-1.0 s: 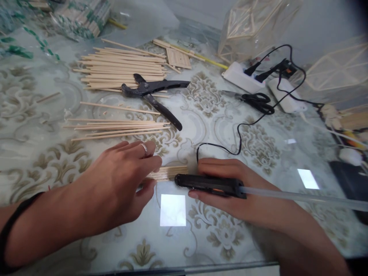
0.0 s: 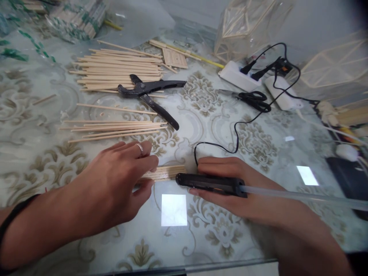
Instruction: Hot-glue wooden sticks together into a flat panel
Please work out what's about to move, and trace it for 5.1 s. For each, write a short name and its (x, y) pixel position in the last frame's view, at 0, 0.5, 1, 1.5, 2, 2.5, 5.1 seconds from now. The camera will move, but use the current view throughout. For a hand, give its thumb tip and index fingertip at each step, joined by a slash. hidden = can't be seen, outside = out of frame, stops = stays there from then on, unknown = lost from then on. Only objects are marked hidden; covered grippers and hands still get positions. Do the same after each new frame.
black hot glue gun: (212, 184) (215, 182) (220, 180) (224, 178) (226, 177) (226, 176) hidden
flat panel of wooden sticks: (161, 173) (160, 173) (159, 173) (159, 172) (159, 172) (159, 172) (137, 174)
left hand: (147, 173)/(148, 181) (146, 172)/(148, 178) (146, 173)/(146, 181) (146, 173)/(145, 181) (147, 172)/(147, 179) (148, 172)/(146, 179) (110, 174)/(118, 170)
right hand: (188, 188)/(192, 193) (192, 187)/(204, 195) (197, 185)/(214, 194) (200, 185)/(218, 191) (206, 182)/(213, 181) (202, 181)/(227, 187) unknown

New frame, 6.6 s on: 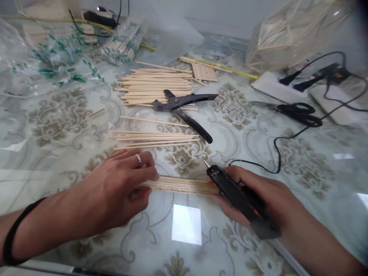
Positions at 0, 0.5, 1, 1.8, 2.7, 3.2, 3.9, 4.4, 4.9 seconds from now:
black hot glue gun: (240, 199) (238, 199) (246, 196) (248, 185) (243, 182) (245, 182) (243, 181) (239, 180) (239, 181)
flat panel of wooden sticks: (175, 185) (174, 185) (175, 184) (175, 177) stops
left hand: (147, 181)/(157, 185) (147, 181)/(151, 188) (147, 180)/(151, 184) (134, 171)/(161, 176) (133, 172)/(160, 178) (130, 173)/(158, 182) (131, 174)/(158, 182) (129, 172)/(160, 179) (130, 175)/(160, 177)
right hand: (216, 197)/(222, 194) (218, 197)/(227, 197) (220, 197)/(233, 197) (218, 183)/(229, 183) (214, 186)/(225, 180) (217, 182)/(219, 176) (217, 182)/(226, 182) (216, 182)/(229, 182) (219, 183)/(226, 181)

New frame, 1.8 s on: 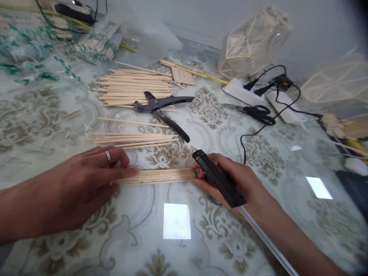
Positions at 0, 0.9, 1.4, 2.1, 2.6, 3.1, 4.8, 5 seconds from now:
black hot glue gun: (218, 178) (215, 176) (217, 176) (215, 174) (212, 174) (211, 175) (205, 175) (207, 174)
right hand: (194, 178)/(203, 177) (191, 181)/(200, 175) (194, 178)/(196, 172) (193, 178)/(202, 176) stops

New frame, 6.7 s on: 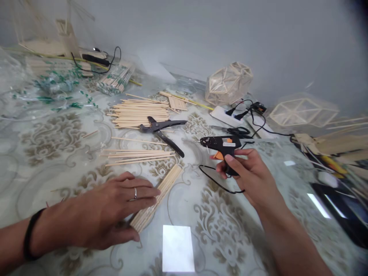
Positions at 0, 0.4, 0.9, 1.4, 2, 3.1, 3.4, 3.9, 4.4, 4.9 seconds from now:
black hot glue gun: (223, 147) (217, 147) (214, 155) (224, 160) (208, 166) (202, 169) (203, 170) (203, 172) (203, 176) (203, 180)
flat panel of wooden sticks: (157, 198) (159, 211) (158, 213) (159, 210) (163, 204) (160, 211) stops
left hand: (144, 237)/(161, 204) (139, 247)/(159, 226) (140, 249)/(161, 222) (140, 248)/(163, 215) (155, 221)/(159, 214) (140, 238)/(166, 203) (145, 244)/(167, 202) (147, 251)/(166, 204) (148, 252)/(168, 200) (151, 255)/(165, 202)
right hand: (224, 155)/(238, 157) (235, 152)/(222, 153) (216, 177)/(211, 163) (214, 162)/(215, 159) (195, 167)/(196, 164) (195, 169)/(198, 177) (195, 170)/(197, 176) (196, 172)/(200, 181) (192, 178)/(201, 188) (192, 182)/(198, 187)

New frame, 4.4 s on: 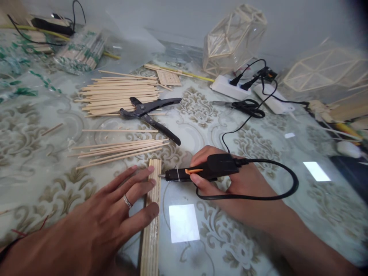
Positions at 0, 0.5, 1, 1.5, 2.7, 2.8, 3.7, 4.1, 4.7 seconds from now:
black hot glue gun: (203, 169) (203, 175) (204, 178) hidden (205, 196) (207, 198) (208, 206) (208, 211) (208, 218)
flat panel of wooden sticks: (152, 219) (153, 219) (153, 216) (153, 216) (153, 211) (153, 209) (154, 206) stops
left hand: (140, 270)/(159, 206) (144, 274)/(156, 208) outside/(152, 208) outside/(151, 207) (145, 262)/(147, 208) (145, 259)/(147, 210) (146, 251)/(149, 208) stops
right hand: (189, 174)/(202, 185) (190, 178)/(198, 185) (191, 184)/(202, 189) unknown

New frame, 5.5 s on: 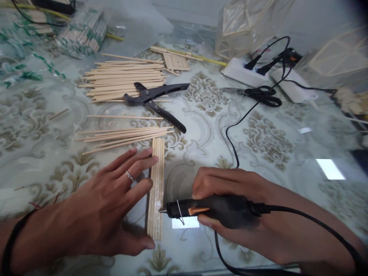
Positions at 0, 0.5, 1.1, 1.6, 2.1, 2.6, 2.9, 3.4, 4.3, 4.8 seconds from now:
black hot glue gun: (212, 210) (211, 212) (211, 220) (212, 238) (214, 236) (214, 236) (215, 235) (216, 225) (211, 227) (212, 222)
right hand: (206, 215)/(204, 216) (205, 215)/(206, 220) (204, 227)/(211, 232) (213, 245)/(213, 250) (205, 242)/(193, 246) (199, 241)/(194, 244) (199, 237)/(193, 243) (210, 231)/(209, 236) (204, 236)/(212, 239) (205, 226)/(210, 236)

